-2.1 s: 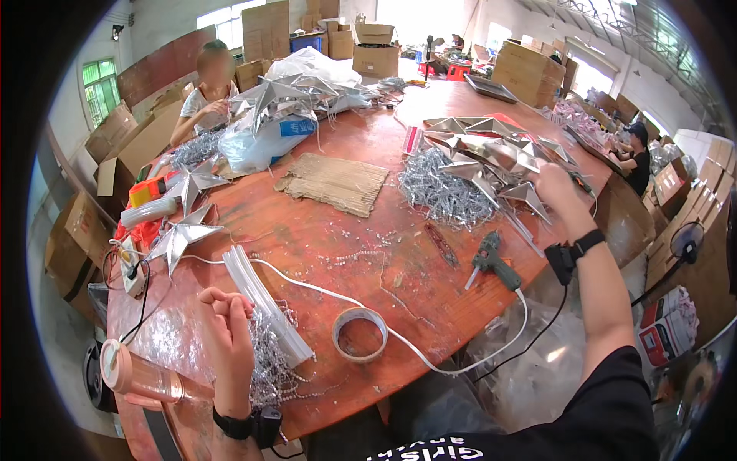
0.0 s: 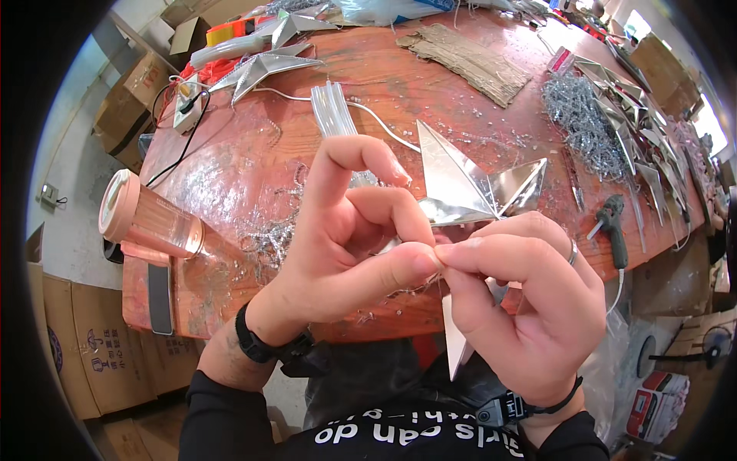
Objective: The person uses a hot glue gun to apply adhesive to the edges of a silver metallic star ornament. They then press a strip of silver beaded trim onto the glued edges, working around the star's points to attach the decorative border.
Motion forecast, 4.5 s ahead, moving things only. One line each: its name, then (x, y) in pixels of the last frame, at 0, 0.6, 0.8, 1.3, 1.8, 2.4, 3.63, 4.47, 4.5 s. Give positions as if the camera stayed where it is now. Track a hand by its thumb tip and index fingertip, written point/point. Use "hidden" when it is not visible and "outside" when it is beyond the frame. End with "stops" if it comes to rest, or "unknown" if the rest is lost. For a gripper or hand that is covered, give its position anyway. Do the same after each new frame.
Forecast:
silver metallic star ornament: (495, 214) (488, 224) (505, 220) (504, 223) (507, 227) (507, 227) (505, 227) (487, 214) (488, 216)
dark green hot glue gun: (611, 225) (611, 225) (611, 225) (611, 225) (611, 225) (611, 225) (611, 225) (633, 222) (646, 213)
left hand: (433, 260)/(385, 167) (425, 315)/(383, 217) (403, 265)/(364, 167) (401, 232)/(384, 167) (389, 219)/(379, 156) (374, 212)/(374, 162) (371, 211)/(377, 170) (379, 167)/(374, 161) (378, 165)/(373, 162)
right hand: (457, 269)/(459, 255) (488, 214)/(488, 205) (551, 219)/(543, 204) (564, 323)/(564, 323) (529, 333)/(526, 333) (520, 324)/(519, 326) (502, 344)/(505, 336) (629, 239)/(636, 224) (639, 237)/(644, 223)

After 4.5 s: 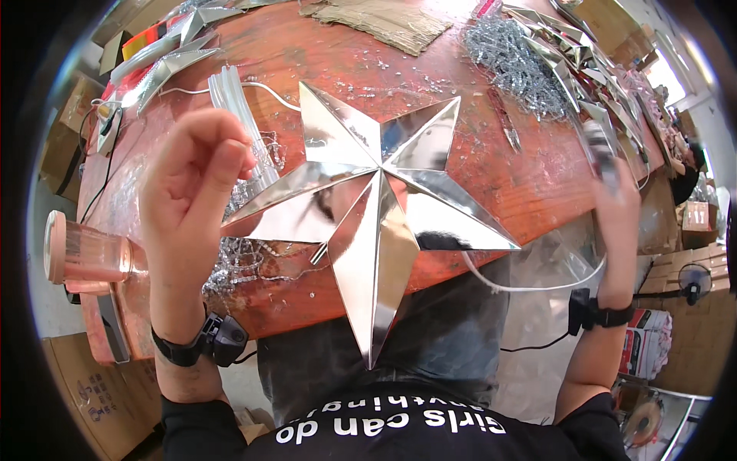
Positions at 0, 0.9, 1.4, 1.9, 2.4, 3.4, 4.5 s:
silver metallic star ornament: (380, 169) (392, 174) (387, 174) (390, 172) (391, 171) (397, 167) (406, 162)
dark green hot glue gun: (599, 152) (507, 208) (508, 207) (502, 249) (494, 288) (474, 363) (414, 394)
left hand: (236, 140)/(236, 138) (256, 149)/(239, 103) (253, 160)/(215, 107) (244, 145)/(228, 92) (234, 142)/(234, 94) (249, 147)/(231, 94) (269, 158)/(273, 128)
right hand: (594, 178)/(598, 163) (559, 277)/(530, 204) (608, 354)/(530, 211) (552, 335)/(537, 235) (521, 364)/(531, 269) (502, 341)/(507, 321) (450, 390)/(479, 351)

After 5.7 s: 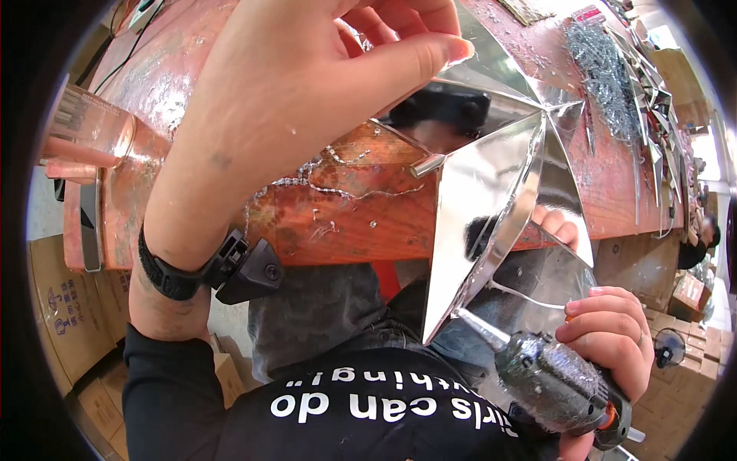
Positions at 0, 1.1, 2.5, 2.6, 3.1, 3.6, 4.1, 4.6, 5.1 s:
dark green hot glue gun: (557, 384) (547, 401) (609, 172) stops
silver beaded trim strip: hidden hidden (343, 220) (367, 227) (403, 281) (478, 307) (475, 375) (477, 350) (508, 358)
left hand: (462, 52)/(450, 44) (466, 51)/(449, 48) (373, 279)/(374, 264) (369, 277)/(370, 267) (360, 265)/(393, 234) (239, 150)/(256, 138) (450, 390)/(447, 377) (383, 301)/(359, 292) (473, 391)/(440, 365)
right hand: (557, 370)/(573, 347) (556, 379)/(568, 354) (382, 274)/(381, 242) (400, 275)/(399, 245) (431, 296)/(443, 293) (489, 318)/(491, 314) (507, 373)/(514, 371) (536, 373)/(544, 376) (555, 371)/(561, 360)

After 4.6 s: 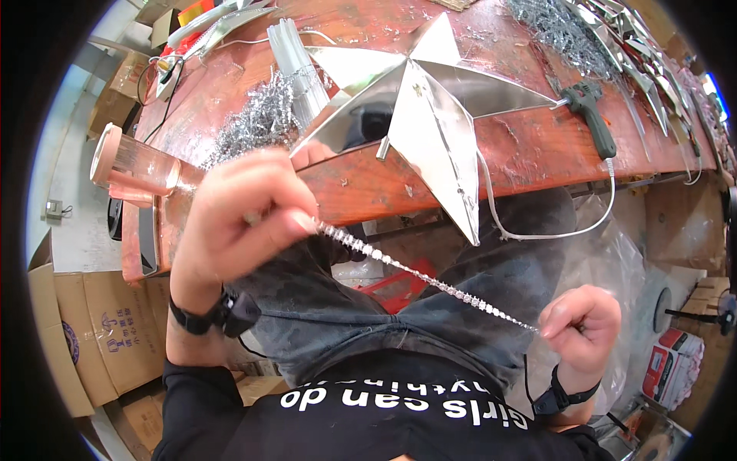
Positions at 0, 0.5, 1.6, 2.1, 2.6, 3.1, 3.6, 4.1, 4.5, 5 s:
silver beaded trim strip: (426, 279) (470, 292) (507, 294) (501, 201) (480, 115) (471, 110) (473, 113) (476, 129) stops
left hand: (311, 220)/(298, 217) (372, 281)/(340, 255) (469, 307)/(450, 281) (419, 130)/(411, 129) (390, 58)/(380, 52) (387, 32)/(389, 43) (391, 101)/(388, 63) (408, 105)/(393, 62) (405, 90)/(395, 60) (404, 85)/(391, 60)
right hand: (544, 331)/(547, 329) (576, 331)/(573, 312) (527, 315)/(536, 303) (547, 344)/(537, 282) (542, 239)/(547, 150) (545, 220)/(548, 148) (577, 207)/(580, 169) (553, 222)/(560, 205) (543, 224)/(556, 205) (550, 210)/(561, 161)

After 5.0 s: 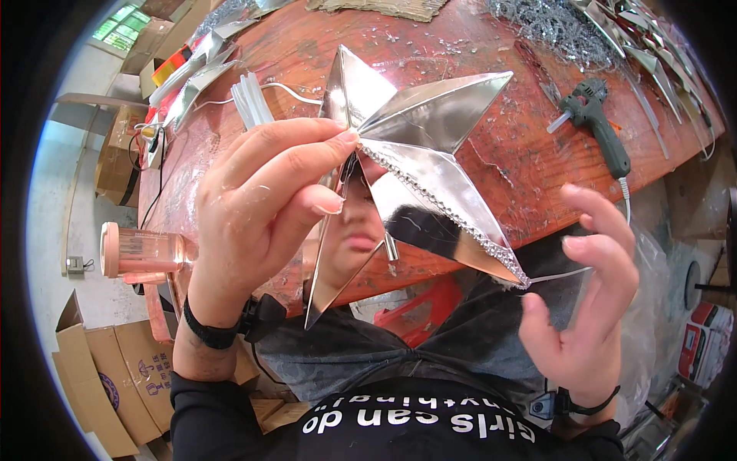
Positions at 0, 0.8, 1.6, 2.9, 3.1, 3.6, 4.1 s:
silver metallic star ornament: (357, 141) (353, 141) (353, 147) (361, 146) (367, 145) (374, 143) (381, 141)
dark green hot glue gun: (591, 115) (591, 115) (666, 86) (435, 256) (419, 281) (425, 295) (405, 348)
silver beaded trim strip: (443, 210) (444, 209) (468, 187) (458, 171) (464, 168) (475, 173) (470, 166)
left hand: (344, 193)/(337, 138) (335, 189)/(339, 147) (244, 134)/(288, 108) (264, 163)/(258, 120) (270, 162)/(268, 119) (270, 160)/(275, 128) (272, 165)/(278, 137)
right hand: (543, 288)/(556, 237) (704, 234)/(708, 188) (658, 125)/(652, 104) (500, 439)/(561, 222) outside/(557, 240) (473, 457)/(562, 266) (477, 371)/(510, 314)

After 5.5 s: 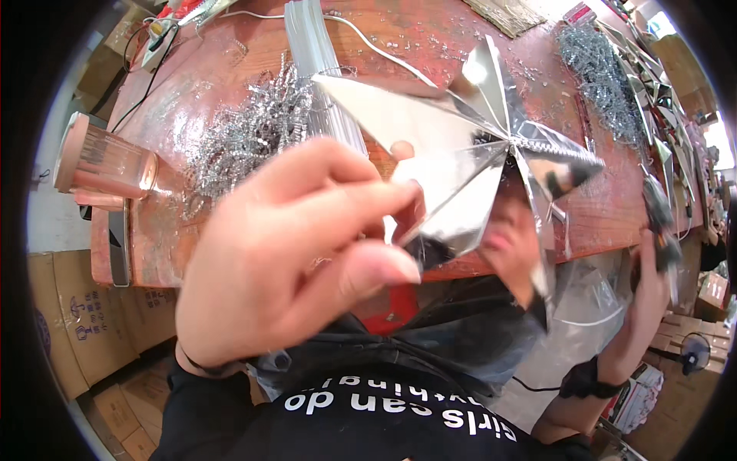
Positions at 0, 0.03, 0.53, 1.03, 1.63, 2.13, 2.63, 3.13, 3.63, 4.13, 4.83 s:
silver metallic star ornament: (511, 141) (509, 140) (501, 157) (501, 157) (501, 157) (501, 157) (501, 157) (493, 147) (475, 151) (468, 149) (478, 152)
dark green hot glue gun: (659, 217) (653, 212) (615, 190) stops
silver beaded trim strip: (555, 150) (554, 142) (520, 99) (520, 99) (520, 99) (520, 99) (520, 99) (546, 119) (526, 112) (516, 115) (522, 112)
silver beaded trim strip: hidden hidden (291, 193) (291, 195) (129, 10) (265, 69) (552, 319) (485, 278) (563, 217) (559, 206) (559, 207)
left hand: (418, 269)/(399, 187) (422, 303)/(402, 201) (255, 198)/(263, 176) (309, 255)/(300, 237) unknown
right hand: (654, 244)/(654, 227) (641, 226)/(647, 212) (658, 231)/(655, 225) (656, 312)/(652, 300) (535, 419)/(577, 447) unknown

